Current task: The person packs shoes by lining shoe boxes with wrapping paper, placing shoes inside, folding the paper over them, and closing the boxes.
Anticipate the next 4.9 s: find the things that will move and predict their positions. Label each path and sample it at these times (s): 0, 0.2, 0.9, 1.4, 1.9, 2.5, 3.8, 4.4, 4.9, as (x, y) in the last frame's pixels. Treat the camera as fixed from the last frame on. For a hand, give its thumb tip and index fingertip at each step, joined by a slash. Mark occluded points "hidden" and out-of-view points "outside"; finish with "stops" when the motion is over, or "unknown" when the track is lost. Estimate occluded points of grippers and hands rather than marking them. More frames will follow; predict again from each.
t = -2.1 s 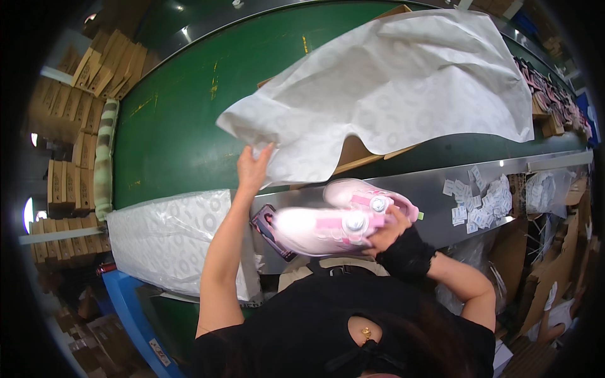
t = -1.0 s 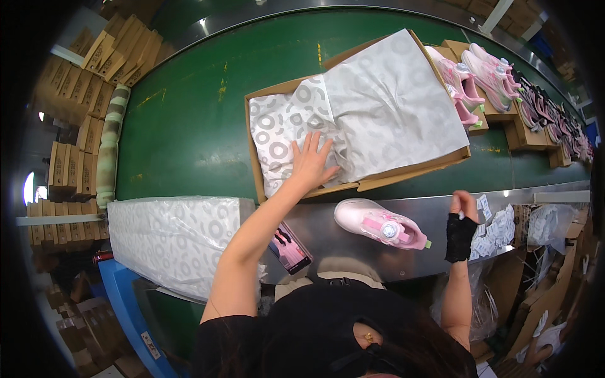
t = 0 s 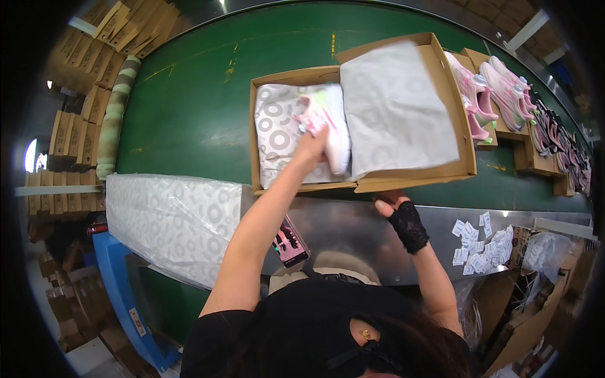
brown cardboard shoe box: (354, 123) (377, 116) (336, 120) (349, 136) (336, 133) (154, 233) hidden hidden hidden
pink and white sneaker: (326, 125) (357, 124) hidden hidden hidden hidden hidden hidden hidden
brown cardboard shoe box: (486, 140) (486, 140) (486, 140) (486, 140) (486, 140) (486, 140) (420, 95) (396, 138) (378, 138)
pink and white sneaker: (468, 99) (468, 99) (468, 99) (468, 99) (468, 99) (429, 102) (376, 262) stops
pink and white sneaker: (480, 93) (480, 93) (480, 93) (480, 93) (480, 93) (457, 76) (386, 229) stops
left hand: (326, 127)/(326, 132) (345, 136)/(349, 140) (284, 127)/(286, 132) (298, 150)/(300, 154) (304, 156)/(313, 153) (147, 291)/(152, 267) (383, 213)/(379, 184) (340, 197)/(332, 192) (204, 229)/(199, 222)
right hand: (378, 203)/(381, 185) (390, 178)/(400, 167) (378, 169)/(367, 152) (331, 207)/(328, 179) (397, 160)/(397, 152) (459, 126)/(461, 106) (397, 130)/(400, 114) (443, 231)/(454, 224) (462, 213)/(464, 211)

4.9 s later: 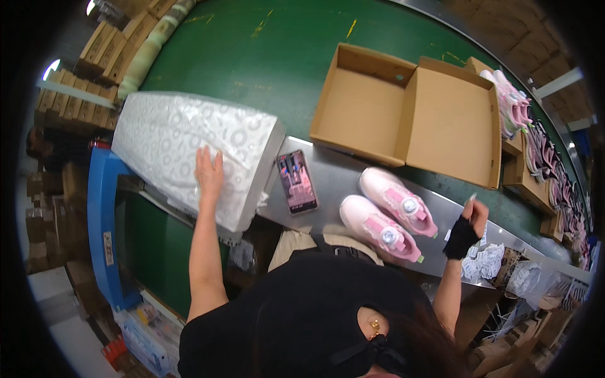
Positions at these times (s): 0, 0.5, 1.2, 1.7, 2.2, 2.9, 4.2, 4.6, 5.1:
brown cardboard shoe box: (408, 115) (410, 122) (426, 149) (426, 149) (426, 149) (426, 149) (426, 149) (426, 149) (412, 96)
pink and white sneaker: (380, 229) (380, 229) (380, 229) (380, 229) (375, 229) (357, 103) hidden hidden hidden
pink and white sneaker: (397, 201) (397, 201) (397, 201) (397, 201) (397, 201) (397, 201) (340, 147) (332, 107) (373, 107)
white patterned wrapping sheet: (199, 151) (202, 155) (426, 109) (430, 89) (443, 120) (437, 96) (409, 75) (417, 84) (417, 84)
small white desiccant packet: (471, 199) (360, 102) hidden hidden hidden hidden hidden hidden hidden
left hand: (218, 154)/(213, 149) (196, 157)/(194, 159) (445, 8)/(430, 7) (356, 126)/(347, 91) (333, 80)/(329, 85) (324, 86)/(324, 83) (327, 173)/(329, 144) (319, 134)/(317, 100) (380, 111)/(376, 123)
right hand: (469, 203)/(471, 202) (395, 164)/(391, 160) (425, 142)/(430, 96) (522, 198)/(524, 204) (410, 260)/(417, 253) (355, 123)/(360, 125) (392, 142)/(401, 120) (378, 187)/(391, 161) (405, 164)/(410, 157)

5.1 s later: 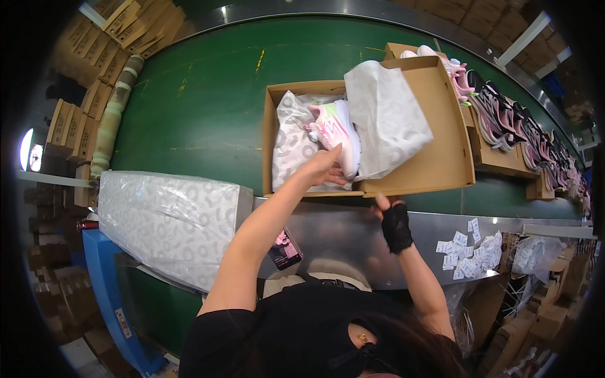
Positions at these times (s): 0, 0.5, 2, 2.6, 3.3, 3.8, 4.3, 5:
brown cardboard shoe box: (367, 130) (315, 136) (183, 359) (183, 359) hidden hidden hidden hidden
brown cardboard shoe box: (402, 52) (402, 52) (402, 52) (423, 88) (382, 112) (380, 114) (416, 145) (402, 155)
pink and white sneaker: (452, 80) (452, 80) (407, 122) (371, 265) stops
pink and white sneaker: (460, 76) (460, 76) (428, 97) (381, 232) (369, 230) stops
left hand: (341, 146)/(341, 156) (287, 153)/(284, 155) (206, 264)/(198, 254) (405, 230)/(382, 229) (340, 195)/(336, 176) (329, 152)/(323, 147) (384, 181)/(376, 176) (382, 208)/(373, 198)
right hand: (377, 197)/(381, 186) (372, 179)/(361, 159) (436, 154)/(439, 140) (418, 153)/(413, 133) (453, 153)/(468, 137) (437, 164)/(435, 166) (471, 200)/(466, 202) (432, 247)/(434, 241)

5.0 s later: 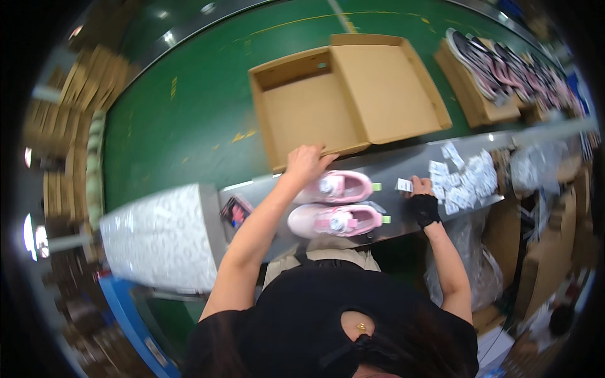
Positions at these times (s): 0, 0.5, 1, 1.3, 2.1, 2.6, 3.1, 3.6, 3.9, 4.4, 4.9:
brown cardboard shoe box: (345, 99) (343, 98) (340, 106) (330, 109) (246, 115) stops
pink and white sneaker: (336, 221) (336, 221) (336, 221) (336, 221) (336, 221) (336, 221) (319, 83) (290, 102) (259, 150) hidden hidden
pink and white sneaker: (333, 187) (333, 187) (333, 187) (333, 187) (333, 187) (333, 187) (333, 187) (333, 187) (333, 187) (333, 181) (266, 155)
small white desiccant packet: (405, 185) (392, 138) (302, 120) (302, 120) hidden hidden hidden hidden hidden hidden hidden
white patterned wrapping sheet: hidden (166, 230) (169, 233) (119, 230) (326, 95) (321, 85) (291, 101) (296, 81) (295, 96) (287, 104) (251, 94)
left hand: (340, 157)/(330, 150) (189, 223)/(183, 220) (148, 237)/(151, 237) (80, 223)/(84, 209) (265, 135)/(251, 106) (249, 125)/(253, 128) (225, 132)/(227, 133) (234, 94)/(242, 95) (277, 103)/(271, 89) (285, 122)/(276, 107) (267, 193)/(244, 159)
right hand: (418, 192)/(419, 185) (396, 140)/(397, 124) (320, 155)/(308, 150) (297, 171)/(281, 150) (488, 102)/(485, 99) (402, 199)/(403, 184) (358, 128)/(356, 115) (284, 121)/(299, 123) (339, 118)/(345, 97) (369, 196)/(368, 186) (308, 147)/(294, 123)

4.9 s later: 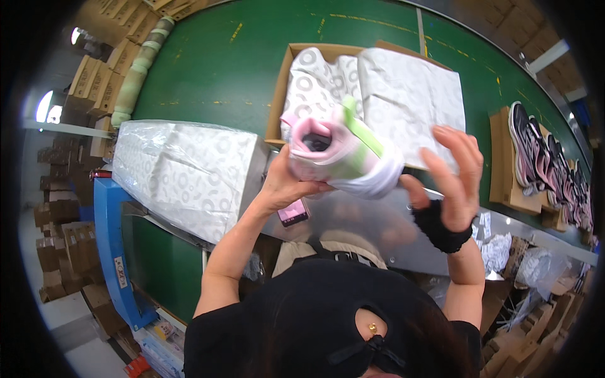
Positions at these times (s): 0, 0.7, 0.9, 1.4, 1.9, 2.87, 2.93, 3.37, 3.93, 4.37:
brown cardboard shoe box: (359, 104) (393, 115) (418, 100) (368, 104) (344, 102) (174, 316) (174, 316) (174, 316) (174, 316) hidden
pink and white sneaker: (340, 151) (380, 113) (400, 108) hidden hidden hidden hidden hidden hidden hidden
small white desiccant packet: hidden hidden (431, 227) (431, 227) (431, 227) (425, 225) (406, 224) (378, 235) (370, 227) (363, 225)
left hand: (328, 190)/(316, 145) (379, 112)/(373, 122) (329, 75)/(336, 81) (329, 101)/(332, 110) (268, 91)/(296, 95) (283, 212)/(287, 199) (332, 221)/(330, 203) (375, 209)/(374, 223) (363, 204)/(363, 217) (350, 200)/(348, 212)
right hand: (410, 176)/(420, 155) (422, 166)/(416, 163) (433, 154)/(440, 144) (411, 154)/(398, 127) (437, 134)/(448, 104) (427, 223)/(428, 218) (413, 225)/(415, 219) (477, 319)/(480, 299) unknown

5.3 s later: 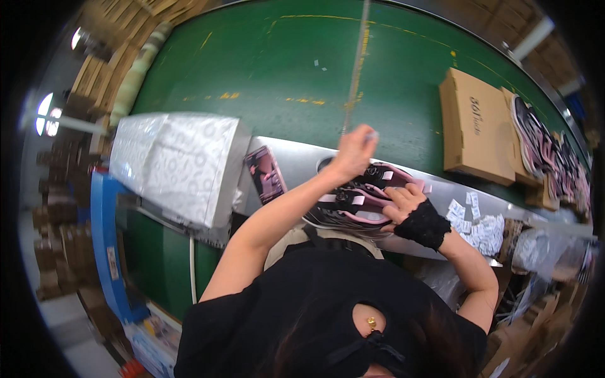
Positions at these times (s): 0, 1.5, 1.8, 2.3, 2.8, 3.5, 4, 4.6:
small white desiccant packet: (372, 137) (312, 126) (312, 126) (312, 126) (312, 126) hidden hidden hidden
brown cardboard shoe box: (477, 128) (477, 128) (400, 111) (389, 109) (397, 44) stops
black and pink sneaker: (348, 210) (343, 212) (343, 212) (343, 212) (343, 212) (343, 212) (337, 212) (366, 83)
black and pink sneaker: (378, 178) (366, 185) stops
white patterned wrapping sheet: hidden (176, 164) (181, 166) (155, 140) (320, 52) (378, 116) (413, 115) (379, 99)
left hand: (376, 138)/(370, 135) (200, 159)/(186, 155) (190, 166)/(187, 163) (126, 82)/(135, 80) (422, 65)/(397, 24) (272, 96)/(253, 67) (302, 107)/(301, 107) (256, 59)/(255, 60)
right hand: (387, 228)/(396, 211) (415, 162)/(415, 149) (361, 153)/(349, 141) (344, 157)/(333, 132) (447, 79)/(443, 77) (501, 204)/(501, 201) (368, 235)/(371, 230) (373, 100)/(378, 110)

